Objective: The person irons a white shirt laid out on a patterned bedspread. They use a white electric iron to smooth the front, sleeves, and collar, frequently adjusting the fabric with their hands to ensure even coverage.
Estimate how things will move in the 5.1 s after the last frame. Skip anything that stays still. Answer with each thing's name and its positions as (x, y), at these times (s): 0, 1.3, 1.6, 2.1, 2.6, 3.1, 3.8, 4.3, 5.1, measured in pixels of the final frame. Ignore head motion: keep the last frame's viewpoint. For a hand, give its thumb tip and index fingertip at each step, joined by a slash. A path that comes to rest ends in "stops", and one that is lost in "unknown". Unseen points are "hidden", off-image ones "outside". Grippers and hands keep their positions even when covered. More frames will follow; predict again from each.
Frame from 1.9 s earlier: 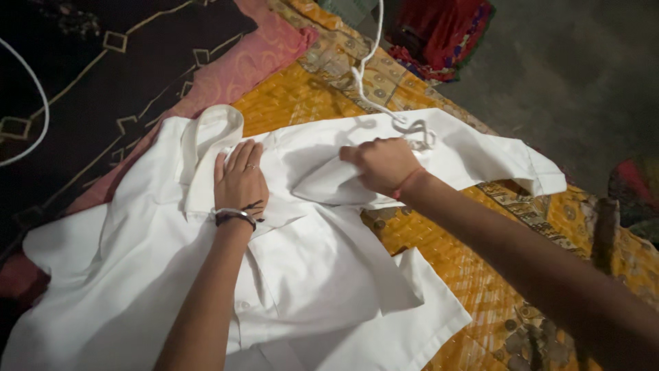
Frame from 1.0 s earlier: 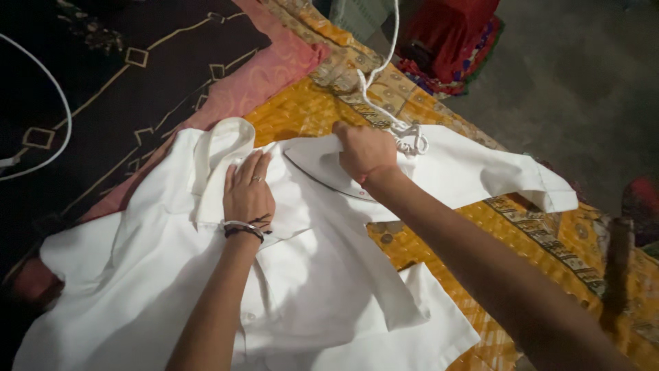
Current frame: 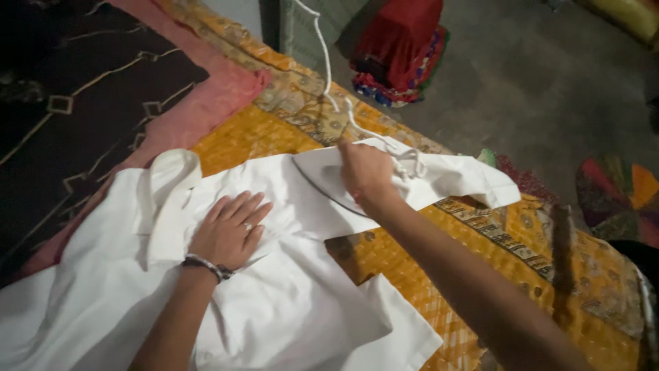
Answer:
white electric iron: (342, 179) (257, 82) (283, 87) (281, 82) (295, 86) (296, 91) (291, 91) stops
white shirt: (232, 283) (229, 268) (234, 266) (230, 273) (228, 275) (230, 278) (226, 286) (232, 288) (205, 359)
left hand: (260, 229)/(268, 203) (236, 207)/(233, 187) (237, 207)/(233, 186) (238, 206)/(233, 185) (237, 208)/(232, 186) (238, 207)/(232, 187) (237, 208)/(231, 188) (238, 208)/(231, 187) (170, 215)/(182, 194)
right hand: (352, 161)/(345, 153) (282, 77)/(278, 60) (297, 83)/(300, 74) (292, 92)/(299, 76) (304, 98)/(310, 87) (304, 100)/(306, 91) (295, 104)/(309, 84) (338, 172)/(337, 148) (256, 285)/(256, 285)

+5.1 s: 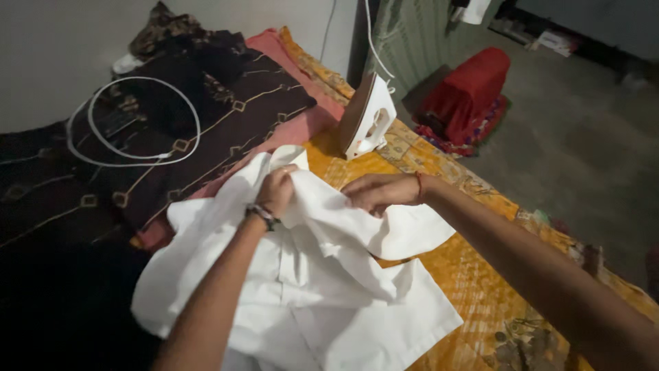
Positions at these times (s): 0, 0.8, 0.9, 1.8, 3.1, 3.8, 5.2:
white shirt: (299, 263) (287, 301) (284, 301) (517, 170) (357, 271) (371, 271) (349, 272)
left hand: (289, 175)/(297, 166) (289, 252)/(257, 222) (285, 258)/(266, 239) (613, 94)/(562, 90) (314, 205)/(308, 201) (362, 167)/(364, 176) (322, 160)/(314, 139)
right hand: (349, 204)/(345, 212) (336, 295)/(324, 260) (351, 309)/(332, 274) outside (426, 209)/(418, 199) (435, 216)/(435, 211) (350, 145)/(341, 119)

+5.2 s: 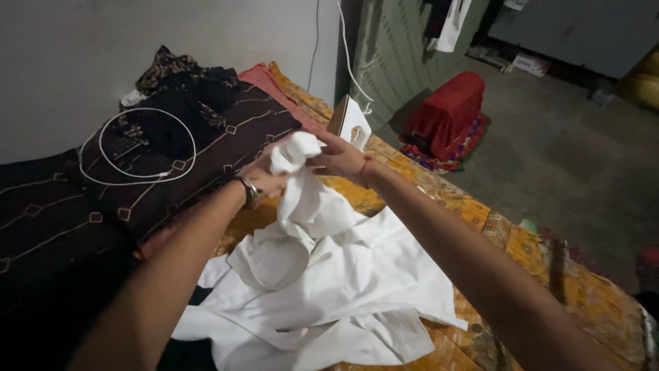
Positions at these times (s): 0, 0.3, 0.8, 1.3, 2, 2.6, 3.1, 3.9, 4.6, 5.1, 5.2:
white shirt: (324, 273) (327, 262) (351, 261) (360, 250) (345, 238) (342, 241) (365, 245) (359, 262) (335, 274) (328, 258) (332, 256)
left hand: (294, 174)/(287, 156) (266, 153)/(242, 136) (317, 197)/(316, 192) (326, 204)/(314, 190) (325, 208)/(327, 194) (388, 284)/(387, 276) (391, 312)/(403, 291) (293, 245)/(285, 235) (220, 218)/(210, 221) (250, 162)/(243, 164) (241, 154)/(239, 161)
right hand: (314, 158)/(306, 136) (366, 176)/(359, 169) (424, 203)/(433, 203) (472, 231)/(481, 236) (448, 198)/(458, 191) (432, 313)/(448, 299) (539, 338)/(513, 314) (413, 258)/(400, 234) (381, 221)/(374, 206) (293, 185)/(298, 177) (290, 169)/(291, 168)

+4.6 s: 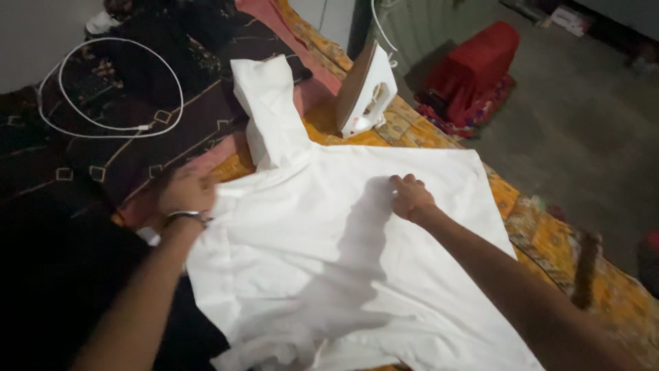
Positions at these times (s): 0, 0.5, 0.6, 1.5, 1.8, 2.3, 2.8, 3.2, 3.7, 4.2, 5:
white shirt: (340, 253) (334, 234) (339, 233) (337, 235) (339, 226) (342, 225) (338, 229) (343, 230) (348, 249) (346, 254) (336, 230)
left hand: (214, 178)/(203, 180) (253, 116)/(244, 116) (243, 105)/(240, 112) (305, 231)/(309, 201) (314, 233)/(315, 209) (323, 312)/(327, 291) (321, 351)/(340, 313) (293, 278)/(298, 290) (249, 262)/(243, 252) (196, 262)/(199, 237) (279, 195)/(274, 159)
right hand: (397, 200)/(390, 181) (300, 147)/(307, 138) (298, 128)/(299, 126) (396, 194)/(400, 172) (430, 195)/(435, 172) (389, 278)/(388, 271) (382, 286)/(377, 279) (387, 290)/(379, 282) (390, 301)/(381, 301) (424, 261)/(416, 229) (383, 126)/(401, 104)

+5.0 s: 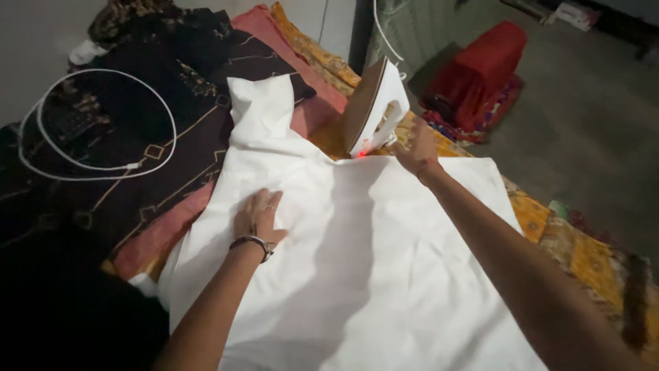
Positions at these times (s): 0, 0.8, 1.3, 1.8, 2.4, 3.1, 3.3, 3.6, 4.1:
white electric iron: (376, 108) (389, 138) (331, 229) (323, 222) (322, 202) (381, 191) (360, 174) (398, 194) (411, 177)
white shirt: (350, 268) (356, 266) (346, 276) (344, 275) (339, 268) (339, 249) (340, 245) (336, 242) (340, 234)
left hand: (285, 231)/(277, 192) (286, 235)/(277, 196) (219, 215)/(192, 200) (202, 212)/(194, 209) (270, 185)/(279, 171) (330, 181)/(331, 169) (331, 183)/(326, 160) stops
right hand: (395, 147)/(413, 122) (402, 121)/(402, 95) (313, 233)/(326, 209) (306, 218)/(314, 194) (304, 190)/(312, 171) (368, 176)/(381, 158) (346, 151)/(363, 137) (383, 178)/(395, 162) (401, 156)/(415, 142)

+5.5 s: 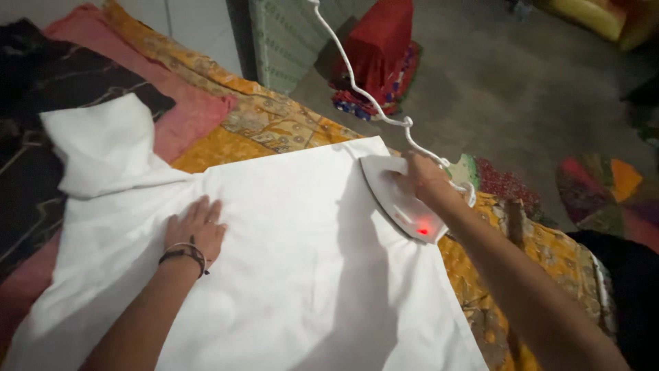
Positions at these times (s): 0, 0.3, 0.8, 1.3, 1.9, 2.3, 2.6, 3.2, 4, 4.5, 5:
white electric iron: (403, 197) (379, 221) (329, 258) (409, 256) (287, 270) (299, 251) (220, 274) (223, 270) (127, 301) (264, 313) outside
white shirt: (263, 263) (262, 282) (269, 333) outside (289, 339) (254, 306) (265, 296) (252, 304) (247, 309) (262, 308) (263, 312)
left hand: (223, 226)/(217, 201) (247, 255)/(252, 230) (294, 276)/(287, 255) (358, 327)/(348, 305) (188, 300)/(187, 279) (106, 309)/(111, 291) (74, 321)/(42, 296) (47, 328)/(27, 310) (43, 321)/outside (54, 370)/(6, 333) outside
right hand: (388, 178)/(402, 159) (373, 222)/(372, 197) (322, 257)/(313, 234) (401, 254)/(396, 231) (277, 266)/(270, 246) (294, 244)/(287, 227) (212, 276)/(207, 248) (217, 259)/(215, 240) (111, 300)/(107, 268) (252, 308)/(248, 289) outside/(118, 359)

